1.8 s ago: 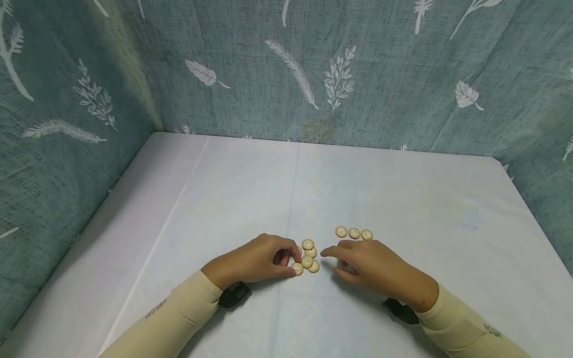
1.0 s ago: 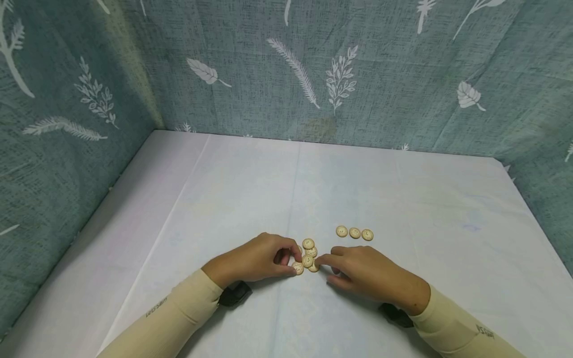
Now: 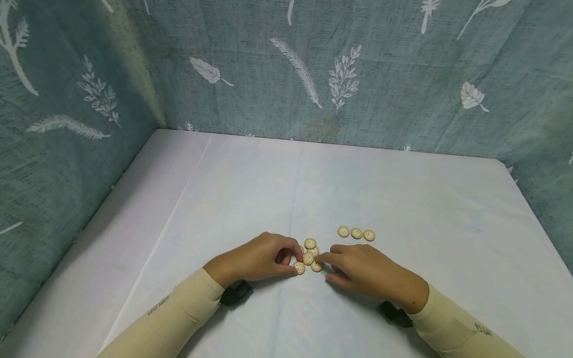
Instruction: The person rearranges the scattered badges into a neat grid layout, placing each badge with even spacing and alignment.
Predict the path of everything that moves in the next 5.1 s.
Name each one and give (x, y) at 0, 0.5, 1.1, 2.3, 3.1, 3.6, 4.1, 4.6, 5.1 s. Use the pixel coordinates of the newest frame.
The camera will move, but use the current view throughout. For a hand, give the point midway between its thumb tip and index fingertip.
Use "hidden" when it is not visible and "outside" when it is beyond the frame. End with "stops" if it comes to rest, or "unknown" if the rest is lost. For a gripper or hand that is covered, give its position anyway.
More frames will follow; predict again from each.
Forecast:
round cream badge: (316, 266) (320, 270) (326, 271) (329, 273) (330, 271) (332, 270) (334, 269) (337, 267) (341, 263)
right hand: (315, 268) (314, 271) (320, 271) (321, 271) (323, 271) (325, 268) (327, 268) (330, 266) (334, 261)

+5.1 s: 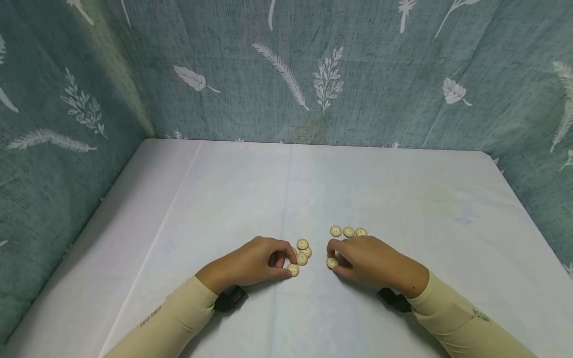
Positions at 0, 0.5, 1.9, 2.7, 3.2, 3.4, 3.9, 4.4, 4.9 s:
round cream badge: (332, 263) (340, 254) (352, 233) (356, 223) (357, 221) stops
right hand: (325, 261) (332, 253) (344, 233) (348, 224) stops

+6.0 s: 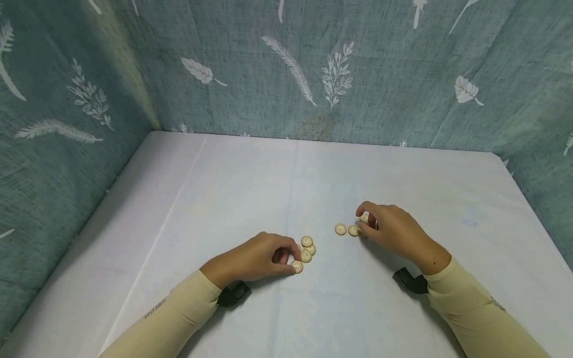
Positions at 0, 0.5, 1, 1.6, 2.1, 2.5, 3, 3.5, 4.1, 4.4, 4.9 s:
right hand: (350, 221) (342, 227) (332, 241) (322, 252) (323, 251) (323, 250) (323, 250) (323, 250) (323, 250) (322, 250) (318, 252)

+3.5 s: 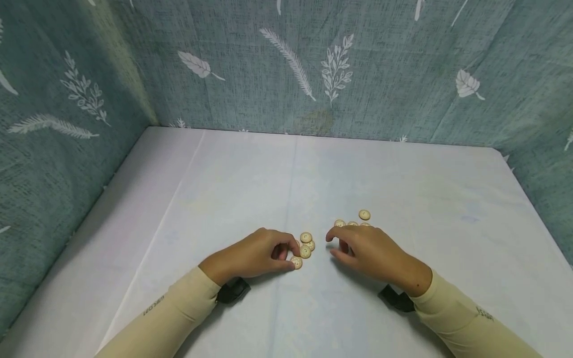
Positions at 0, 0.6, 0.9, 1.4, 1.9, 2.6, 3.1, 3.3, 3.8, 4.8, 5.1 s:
right hand: (322, 247) (323, 246) (322, 246) (317, 249) (313, 250) (301, 249) (299, 251) (299, 252) (301, 257) stops

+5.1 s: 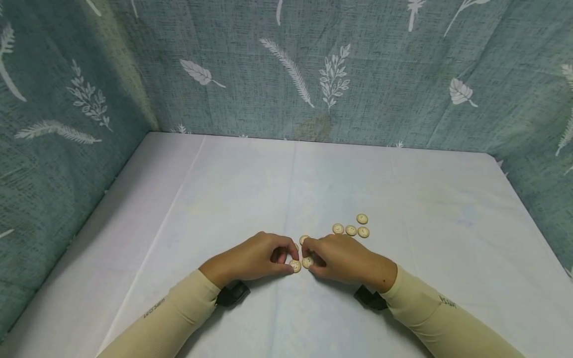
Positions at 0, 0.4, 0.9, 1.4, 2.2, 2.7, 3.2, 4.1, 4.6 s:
round cream badge: (307, 263) (309, 262) (311, 256) (316, 246) (326, 231) (333, 220) (342, 210) (348, 215) (349, 218)
right hand: (301, 261) (302, 261) (305, 254) (309, 246) (318, 232) (326, 221) (335, 214) (341, 216) (342, 219)

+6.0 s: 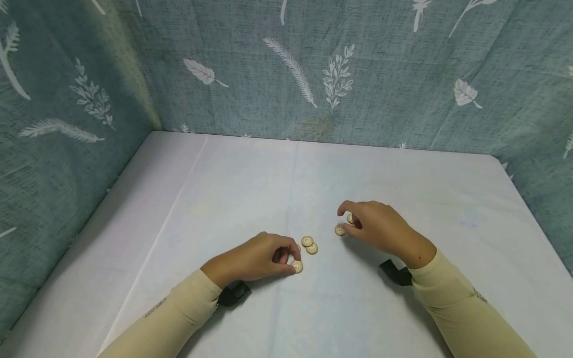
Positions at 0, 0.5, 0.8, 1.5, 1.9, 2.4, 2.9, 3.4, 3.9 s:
right hand: (333, 222) (324, 232) (319, 238) (311, 249) stops

